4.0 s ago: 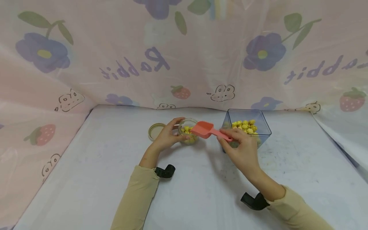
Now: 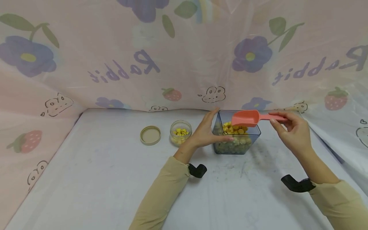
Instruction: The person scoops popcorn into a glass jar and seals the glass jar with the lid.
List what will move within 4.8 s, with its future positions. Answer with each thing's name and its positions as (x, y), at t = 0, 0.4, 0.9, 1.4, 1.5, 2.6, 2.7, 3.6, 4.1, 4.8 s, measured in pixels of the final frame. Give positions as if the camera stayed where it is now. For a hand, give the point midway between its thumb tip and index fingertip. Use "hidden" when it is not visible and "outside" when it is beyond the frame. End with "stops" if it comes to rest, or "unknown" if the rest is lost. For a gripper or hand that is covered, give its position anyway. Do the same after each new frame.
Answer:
pink plastic scoop: (253, 118) (256, 116) (255, 115) (254, 115) (254, 115) (247, 121) (247, 122) (243, 122) (242, 121) (242, 117)
right hand: (272, 117) (275, 114) (271, 112) (268, 111) (268, 111) (259, 117) stops

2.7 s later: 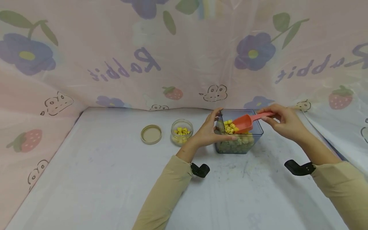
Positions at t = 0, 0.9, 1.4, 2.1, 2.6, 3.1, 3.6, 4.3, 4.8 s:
pink plastic scoop: (250, 121) (246, 121) (245, 120) (245, 117) (245, 116) (248, 115) (247, 115) (240, 116) (229, 121)
left hand: (231, 121) (231, 121) (231, 121) (231, 121) (231, 121) (231, 121) (229, 122) (210, 122) (195, 122)
right hand: (262, 117) (260, 118) (258, 118) (260, 117) (261, 116) (264, 115) (266, 115) (261, 117) (249, 121)

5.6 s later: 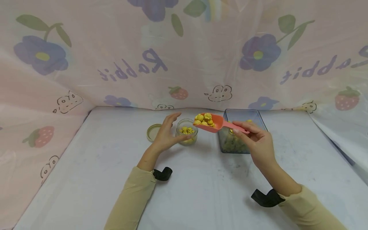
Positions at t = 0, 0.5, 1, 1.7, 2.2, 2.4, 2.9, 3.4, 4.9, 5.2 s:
pink plastic scoop: (216, 123) (211, 128) (205, 130) (202, 131) (200, 130) (199, 129) (203, 128) (207, 124) (219, 117) (225, 115)
left hand: (187, 125) (186, 128) (187, 129) (188, 129) (188, 129) (188, 129) (188, 129) (188, 129) (194, 124) (200, 123)
right hand: (237, 128) (229, 134) (221, 137) (217, 138) (214, 135) (212, 132) (215, 128) (221, 125) (238, 123) (245, 121)

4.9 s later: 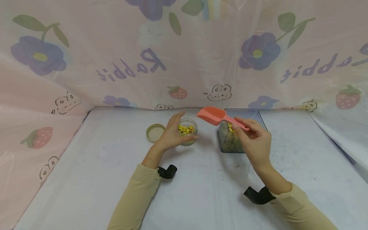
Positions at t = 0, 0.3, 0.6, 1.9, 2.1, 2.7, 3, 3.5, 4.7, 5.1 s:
pink plastic scoop: (218, 117) (224, 115) (231, 113) (256, 117) (256, 118) (258, 121) (257, 122) (256, 123) (254, 122) (244, 123)
left hand: (193, 124) (199, 123) (206, 122) (230, 122) (233, 121) (237, 119) stops
right hand: (238, 123) (245, 121) (253, 119) (278, 121) (278, 122) (279, 124) (279, 125) (277, 121) (267, 118) (258, 119)

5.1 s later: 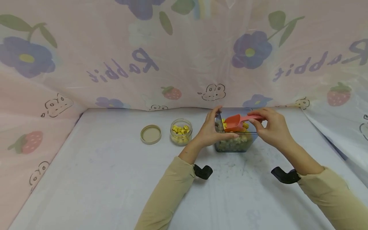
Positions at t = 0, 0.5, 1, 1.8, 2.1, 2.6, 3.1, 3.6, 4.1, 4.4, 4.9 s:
pink plastic scoop: (239, 122) (235, 121) (239, 119) (243, 116) (243, 116) (247, 114) (246, 114) (240, 114) (234, 115) (228, 116) (220, 117)
left hand: (231, 119) (231, 119) (232, 119) (231, 119) (231, 119) (231, 119) (227, 119) (218, 118) (205, 119) (199, 119) (192, 120)
right hand: (252, 118) (246, 116) (253, 116) (258, 115) (259, 115) (265, 114) (265, 113) (261, 115) (255, 118) (250, 118) (241, 119)

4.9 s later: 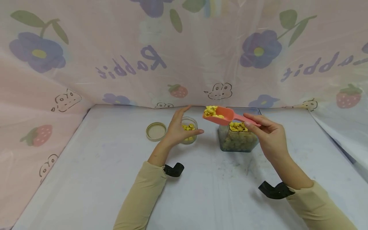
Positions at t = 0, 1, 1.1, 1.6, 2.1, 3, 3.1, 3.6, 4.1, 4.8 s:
pink plastic scoop: (227, 116) (214, 121) (212, 121) (210, 124) (206, 127) (204, 126) (204, 125) (206, 123) (206, 122) (209, 117)
left hand: (198, 118) (190, 126) stops
right hand: (248, 119) (233, 126) (231, 126) (227, 130) (221, 132) (216, 128) (215, 125) (217, 122) (220, 122) (226, 121)

